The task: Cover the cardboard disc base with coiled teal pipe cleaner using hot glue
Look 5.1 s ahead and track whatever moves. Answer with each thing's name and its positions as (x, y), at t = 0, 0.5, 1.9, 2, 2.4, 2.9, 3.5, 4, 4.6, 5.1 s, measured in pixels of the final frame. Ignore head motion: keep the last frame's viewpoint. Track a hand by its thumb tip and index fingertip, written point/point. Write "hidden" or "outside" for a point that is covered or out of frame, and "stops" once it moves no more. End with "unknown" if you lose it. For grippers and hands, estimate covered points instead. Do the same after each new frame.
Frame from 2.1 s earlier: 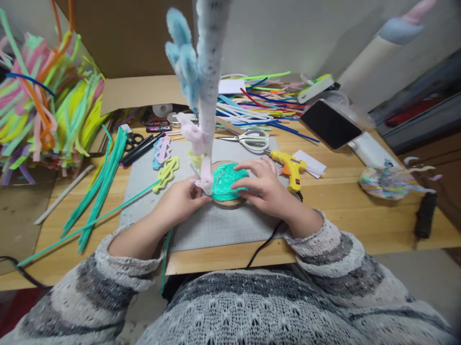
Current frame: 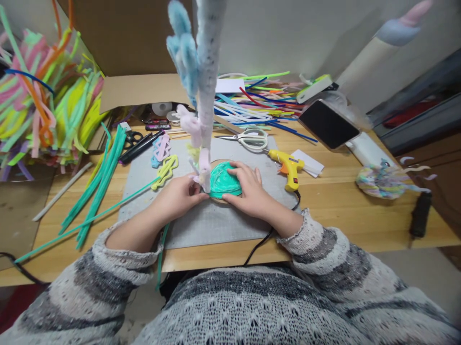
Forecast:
long teal pipe cleaner: (163, 241) (163, 240) hidden hidden (172, 233) hidden hidden hidden hidden hidden
left hand: (208, 195)/(205, 184) (207, 194)/(206, 185) (224, 196)/(213, 157) (224, 196)/(213, 158) (223, 196)/(216, 160) (225, 194)/(216, 160) (225, 194)/(217, 161) stops
right hand: (221, 196)/(223, 174) (218, 195)/(224, 173) (262, 185)/(248, 190) (257, 202)/(241, 204) (253, 214)/(231, 198) (248, 219)/(230, 202) (260, 197)/(249, 186) (259, 201)/(243, 183) (266, 201)/(258, 205) (242, 195)/(242, 197)

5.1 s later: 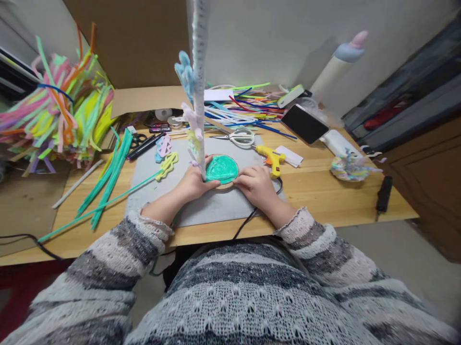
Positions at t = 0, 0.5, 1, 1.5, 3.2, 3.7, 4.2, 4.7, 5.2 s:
right hand: (234, 182)/(234, 185) (239, 171)/(233, 166) (215, 178)/(217, 159) (222, 179)/(211, 176) unknown

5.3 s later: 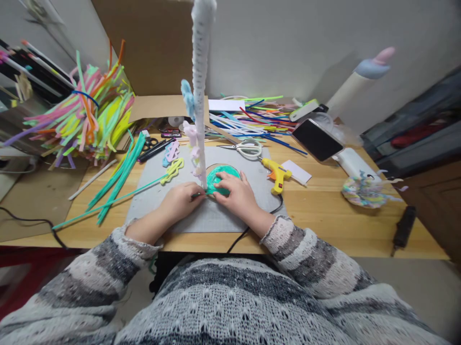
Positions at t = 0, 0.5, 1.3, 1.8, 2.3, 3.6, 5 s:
left hand: (202, 196)/(203, 197) (205, 192)/(201, 194) (212, 194)/(212, 162) stops
right hand: (213, 193)/(214, 190) (213, 193)/(214, 191) (216, 192)/(213, 187) (210, 199)/(213, 175) (211, 201)/(213, 174) (232, 179)/(233, 165) (231, 186)/(235, 165)

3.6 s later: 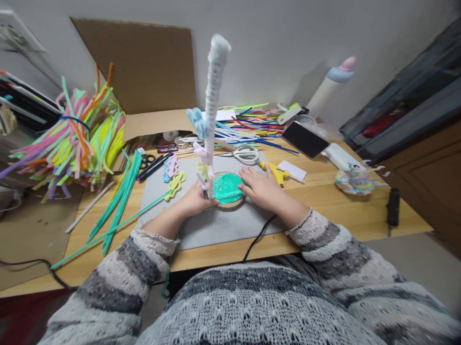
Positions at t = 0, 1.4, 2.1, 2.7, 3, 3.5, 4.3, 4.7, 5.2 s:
disc base with white flower-decorated pole: (228, 190) (227, 191) (227, 190) (226, 184) (223, 182) stops
long teal pipe cleaner: (167, 278) (167, 280) (167, 280) (183, 232) (186, 238) (187, 238) (208, 241) stops
yellow hot glue gun: (278, 172) (278, 172) (278, 172) (278, 172) (278, 172) (278, 172) (278, 172) (276, 174) (286, 165)
left hand: (219, 202)/(219, 177) (219, 202)/(216, 175) (219, 201)/(216, 175) (218, 201)/(214, 180) (216, 204)/(211, 185) (219, 205)/(214, 183) (207, 194)/(209, 178) (224, 204)/(216, 203) (230, 214)/(225, 213)
right hand: (236, 186)/(234, 172) (236, 193)/(235, 172) (232, 199)/(230, 173) (236, 198)/(235, 161) (239, 189)/(233, 171) (235, 199)/(228, 185) (273, 170)/(274, 178) (272, 183)/(280, 191) (287, 180)/(287, 176)

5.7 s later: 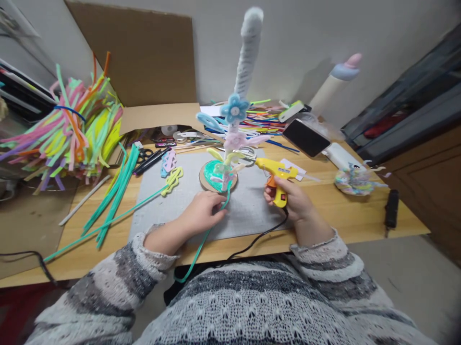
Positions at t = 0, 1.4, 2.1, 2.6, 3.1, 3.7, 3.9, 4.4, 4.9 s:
long teal pipe cleaner: (202, 242) (194, 243) (194, 245) (193, 245) (193, 245) (193, 245) (194, 244) stops
yellow hot glue gun: (278, 174) (255, 198) (251, 198) (254, 198) (254, 199) (278, 184) (287, 183) stops
left hand: (225, 210)/(224, 210) (221, 210)/(219, 210) (222, 210)/(220, 210) (221, 210)/(219, 209) (221, 210)/(219, 209) (222, 209)/(222, 208) (222, 207)/(223, 207) (220, 206)/(222, 206) (217, 204)/(221, 205)
right hand: (273, 177)/(270, 184) (248, 207)/(246, 206) (244, 205)/(241, 205) (246, 204)/(243, 203) (246, 204)/(246, 205) (273, 186)/(272, 192) (280, 183)/(284, 196) (243, 186)/(238, 188) (230, 188)/(224, 190)

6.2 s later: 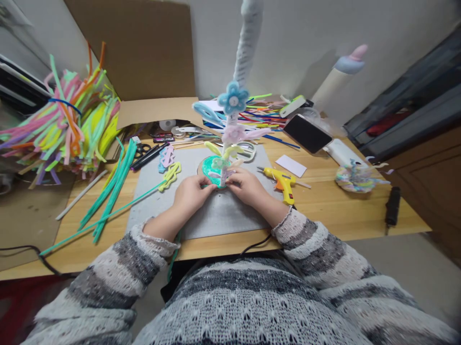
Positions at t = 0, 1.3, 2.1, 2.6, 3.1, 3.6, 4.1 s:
long teal pipe cleaner: (178, 241) (178, 236) (178, 233) stops
left hand: (214, 186)/(211, 188) (216, 188)/(204, 156) (215, 187)/(211, 162) (216, 186)/(209, 161) unknown
right hand: (228, 184)/(225, 189) (233, 189)/(223, 184) (229, 205)/(223, 187) (228, 207)/(222, 205) (234, 203)/(227, 204) (233, 199)/(222, 194) (244, 187)/(241, 181)

